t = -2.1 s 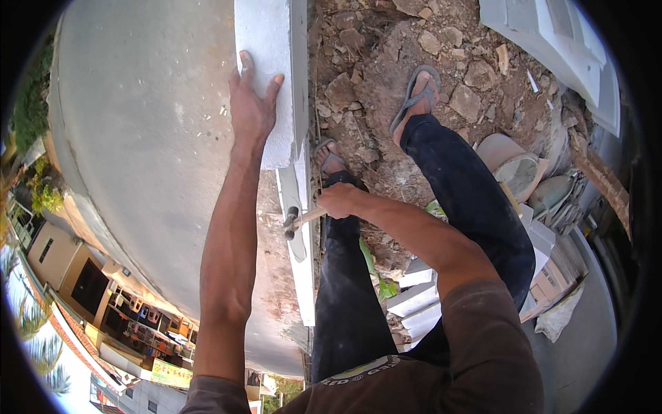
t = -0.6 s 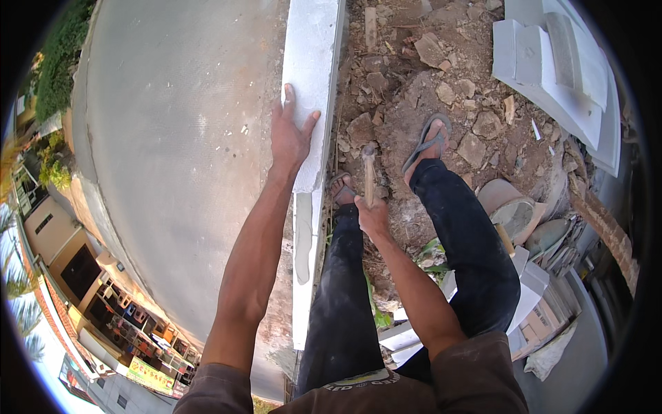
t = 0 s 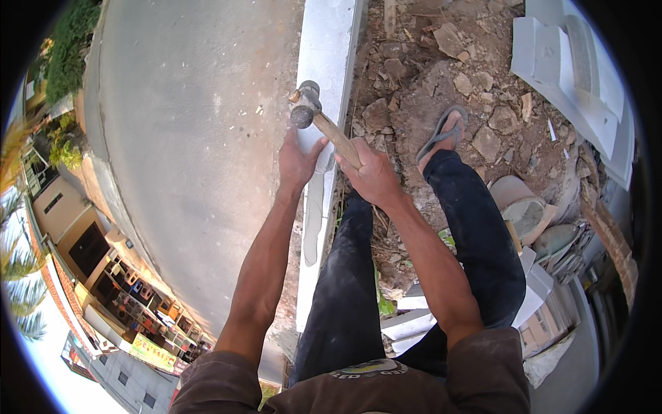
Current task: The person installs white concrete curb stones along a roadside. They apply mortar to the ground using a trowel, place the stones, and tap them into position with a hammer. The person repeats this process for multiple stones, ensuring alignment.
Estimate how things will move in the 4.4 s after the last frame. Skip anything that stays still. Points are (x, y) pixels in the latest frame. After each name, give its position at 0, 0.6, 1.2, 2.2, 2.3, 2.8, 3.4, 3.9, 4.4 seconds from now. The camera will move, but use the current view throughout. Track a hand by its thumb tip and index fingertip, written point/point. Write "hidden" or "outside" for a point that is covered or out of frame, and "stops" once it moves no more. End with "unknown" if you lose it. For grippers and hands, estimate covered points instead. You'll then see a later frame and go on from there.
wooden-handled hammer: (323, 122) (315, 64) (312, 75) stops
wooden-handled trowel: (512, 233) (512, 233) hidden (512, 227) (517, 232) (515, 243) (509, 239) (521, 241) (415, 207)
left hand: (325, 140)/(292, 121) (319, 138)/(285, 113) (318, 139)/(286, 117) (307, 129)/(277, 108) (311, 131)/(275, 108) (419, 263)/(427, 241) (412, 253)/(417, 231) (407, 253)/(410, 233) (368, 284)/(361, 273)
right hand: (340, 157)/(351, 154) (328, 113)/(339, 90) (470, 112)/(470, 104) (508, 229)/(514, 225) (516, 236)/(520, 232) (527, 249)/(527, 233) (505, 239)/(509, 232) (515, 239)/(522, 235) (429, 207)/(433, 193)

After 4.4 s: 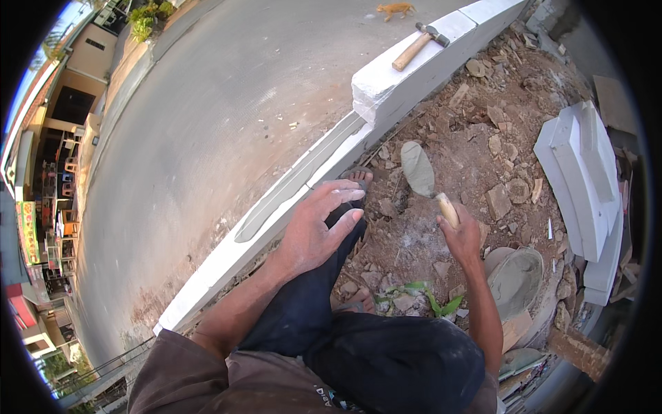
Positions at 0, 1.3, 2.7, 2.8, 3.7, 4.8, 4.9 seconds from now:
wooden-handled trowel: (435, 195) (410, 101) (519, 304) stops
white concrete block: (453, 365) (453, 365) (453, 365) (453, 365) (441, 405) stops
white concrete block: (454, 408) (454, 408) (454, 408) (454, 408) outside outside outside
left hand: (360, 213)/(359, 194) (283, 186)/(275, 177) (450, 310)/(456, 297) (450, 320)/(454, 307) (452, 346)/(460, 334) (466, 360)/(480, 341) (467, 355)/(481, 332)
right hand: (440, 218)/(449, 206) (426, 103)/(428, 114) outside outside outside outside outside

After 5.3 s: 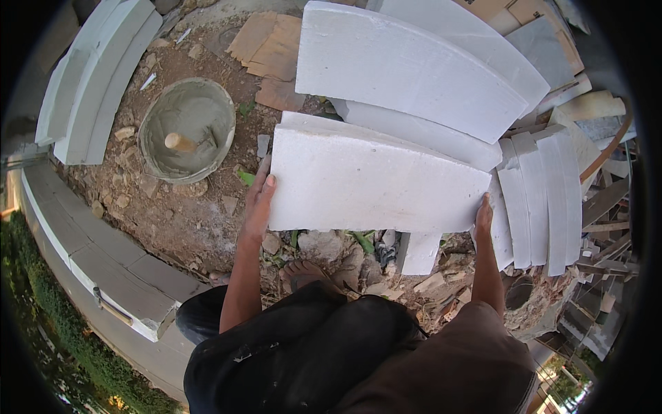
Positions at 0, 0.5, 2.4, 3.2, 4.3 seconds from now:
white concrete block: (378, 181) (373, 174) (281, 161) (172, 406) (231, 358)
left hand: (274, 176)/(270, 160) (261, 166)/(269, 155) (128, 232)/(147, 186) outside (325, 373)/(317, 387)
right hand: (485, 194)/(480, 195) (482, 192)/(477, 199) (415, 120)/(401, 124) (36, 270)/(32, 256) (171, 324)/(164, 346)

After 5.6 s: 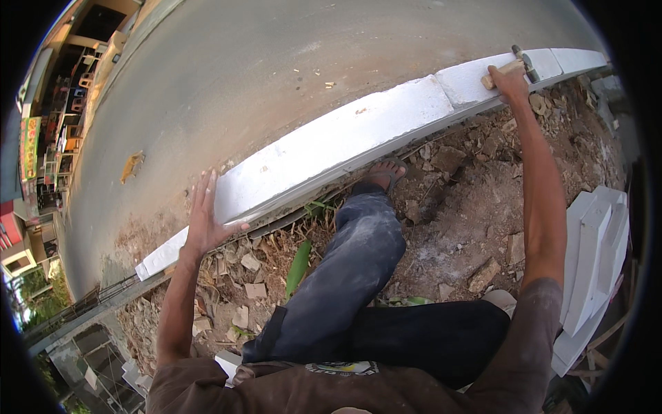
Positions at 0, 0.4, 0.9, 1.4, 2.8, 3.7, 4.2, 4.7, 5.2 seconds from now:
wooden-handled hammer: (511, 69) (526, 60) (406, 82) (378, 124) (405, 96) (381, 96) (375, 96) (371, 98) (362, 106)
white concrete block: (333, 143) (308, 159) stops
left hand: (247, 228)/(212, 170) (245, 218)/(228, 170) (250, 216)/(229, 173) (249, 216)/(230, 174) (244, 217)/(224, 179) (248, 212)/(225, 176) (254, 211)/(226, 175) (241, 201)/(227, 189) (233, 207)/(227, 187)
right hand: (489, 64)/(507, 75) (526, 78)/(523, 83) (432, 125)/(434, 105) (413, 157)/(418, 142) (414, 142)/(422, 130) (415, 116)/(434, 111) (410, 112)/(429, 106) (409, 114)/(426, 109) (402, 137)/(416, 135)

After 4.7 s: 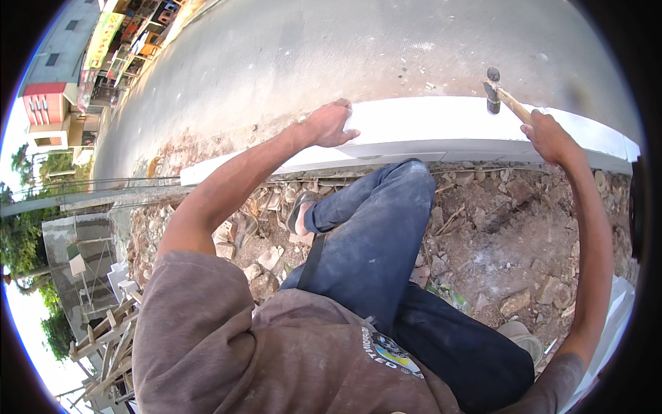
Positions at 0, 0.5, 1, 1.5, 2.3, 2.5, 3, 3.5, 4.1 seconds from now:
wooden-handled hammer: (507, 99) (499, 102) (496, 123) (485, 114) (258, 173) (259, 176) (315, 187) (385, 180) (421, 120)
left hand: (358, 134)/(345, 119) (348, 136)/(345, 118) (374, 147)/(378, 106) (379, 149)/(398, 107) (375, 148)/(401, 101) (375, 150)/(402, 103) (375, 147)/(397, 101) (364, 142)/(387, 101) (362, 138)/(384, 100)
right hand: (527, 125)/(537, 128) (518, 139)/(525, 144) (484, 162)/(492, 171) (460, 140)/(466, 153) (268, 196)/(272, 193) (281, 197)/(285, 194) (301, 200)/(310, 207) (353, 191)/(361, 198) (388, 133)/(390, 145)

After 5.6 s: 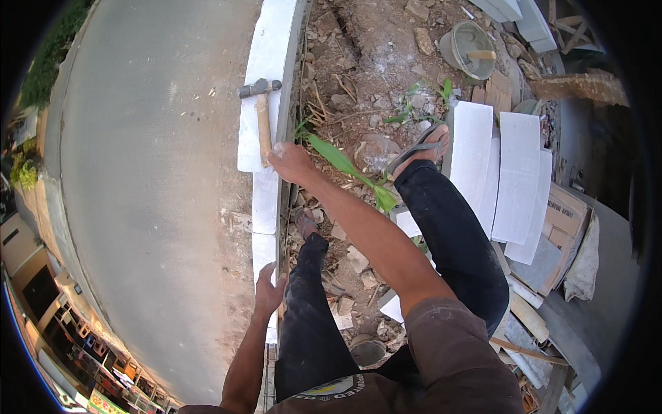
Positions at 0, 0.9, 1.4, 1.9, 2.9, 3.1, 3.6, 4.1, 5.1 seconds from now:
wooden-handled trowel: (478, 55) (478, 55) (478, 55) (478, 55) (478, 55) (478, 55) (478, 55) (438, 186) (443, 204)
bucket of mortar: (470, 50) (470, 50) (470, 50) (478, 60) (443, 199) (434, 192) stops
left hand: (285, 274)/(275, 262) (278, 322)/(276, 321) (333, 358)/(331, 357) (304, 341)/(301, 336) (269, 326)/(264, 319) (287, 333)/(281, 327) (342, 359)/(343, 353) (337, 359)/(337, 354) (347, 357)/(341, 352)
right hand: (274, 150)/(283, 152) (463, 99)/(462, 91) (468, 31)/(461, 26) (508, 62)/(508, 59) (461, 212)/(460, 210) (454, 197)/(452, 193) (451, 207)/(453, 199) (435, 198)/(438, 205) (448, 220)/(452, 207)

